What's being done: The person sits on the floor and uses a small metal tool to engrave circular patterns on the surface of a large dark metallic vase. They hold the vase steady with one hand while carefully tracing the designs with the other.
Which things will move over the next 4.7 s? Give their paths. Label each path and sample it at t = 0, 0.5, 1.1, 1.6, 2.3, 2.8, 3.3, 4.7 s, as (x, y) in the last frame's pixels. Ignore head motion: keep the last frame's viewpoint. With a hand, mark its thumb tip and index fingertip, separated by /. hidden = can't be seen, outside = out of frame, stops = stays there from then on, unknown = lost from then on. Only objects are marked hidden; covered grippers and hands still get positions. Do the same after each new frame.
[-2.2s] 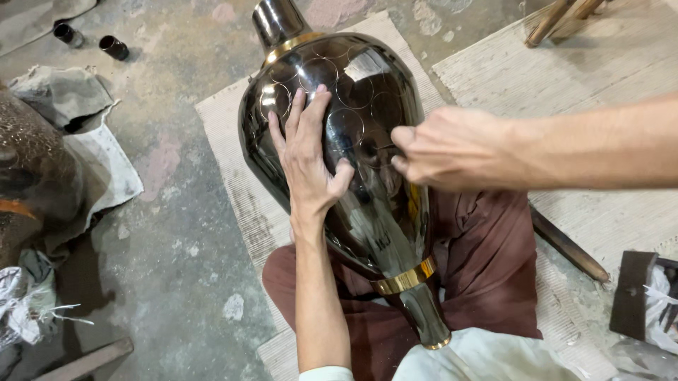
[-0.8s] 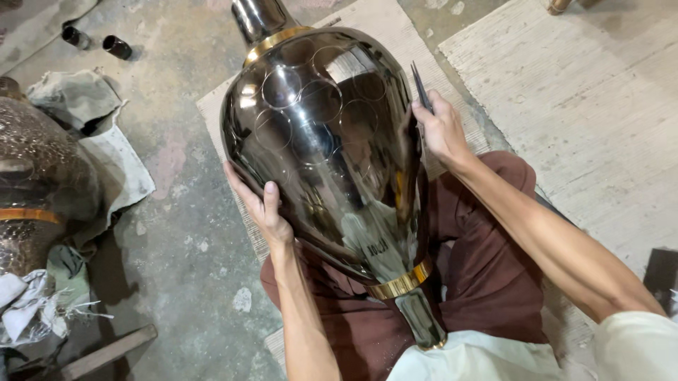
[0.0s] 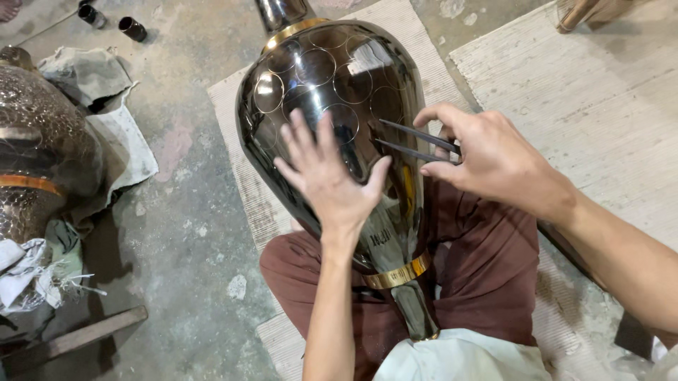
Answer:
small metal divider compass: (424, 143) (417, 144) (413, 142) (412, 141) (405, 140) (409, 142) (412, 139) (386, 149)
left hand: (381, 161)/(315, 118) (389, 149)/(320, 106) (388, 150)/(320, 108) (388, 149)/(319, 107) (387, 150)/(320, 108) (387, 150)/(321, 107) (388, 151)/(324, 106) (391, 159)/(335, 110)
right hand: (428, 168)/(418, 134) (421, 161)/(410, 130) (415, 154)/(412, 127) (418, 149)/(412, 125) (419, 145)/(402, 123) (415, 153)/(408, 126) (417, 149)/(421, 137) (411, 146)/(421, 108)

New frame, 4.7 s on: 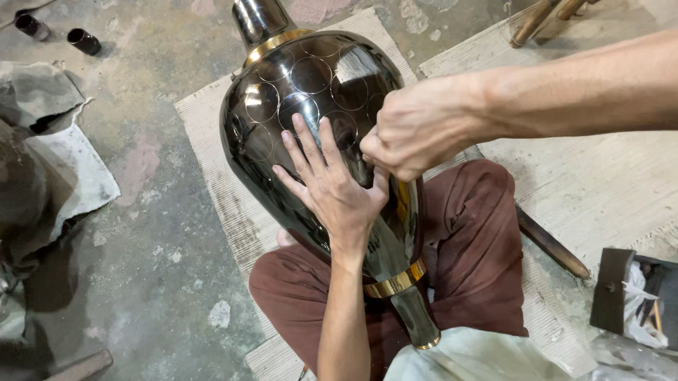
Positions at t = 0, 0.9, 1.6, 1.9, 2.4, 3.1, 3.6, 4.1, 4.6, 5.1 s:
small metal divider compass: (371, 157) (428, 148) (370, 138) (378, 157) (364, 147) (448, 230) (443, 223) (451, 188) (426, 203) (405, 190)
left hand: (375, 166)/(319, 119) (405, 163)/(374, 127) (374, 173)/(321, 99) (359, 174)/(323, 101) (353, 184)/(312, 116) (406, 225)/(392, 196) (381, 212)/(336, 174) (380, 214)/(349, 180) (367, 208)/(367, 190) (381, 203)/(380, 177)
right hand: (395, 152)/(401, 115) (394, 138)/(415, 161) (384, 142)/(373, 142) (400, 168)/(373, 158) (402, 146)/(423, 127) (433, 238)/(436, 210) (434, 221)/(426, 212) (439, 214)/(450, 170) (427, 221)/(424, 188) (408, 207)/(400, 178)

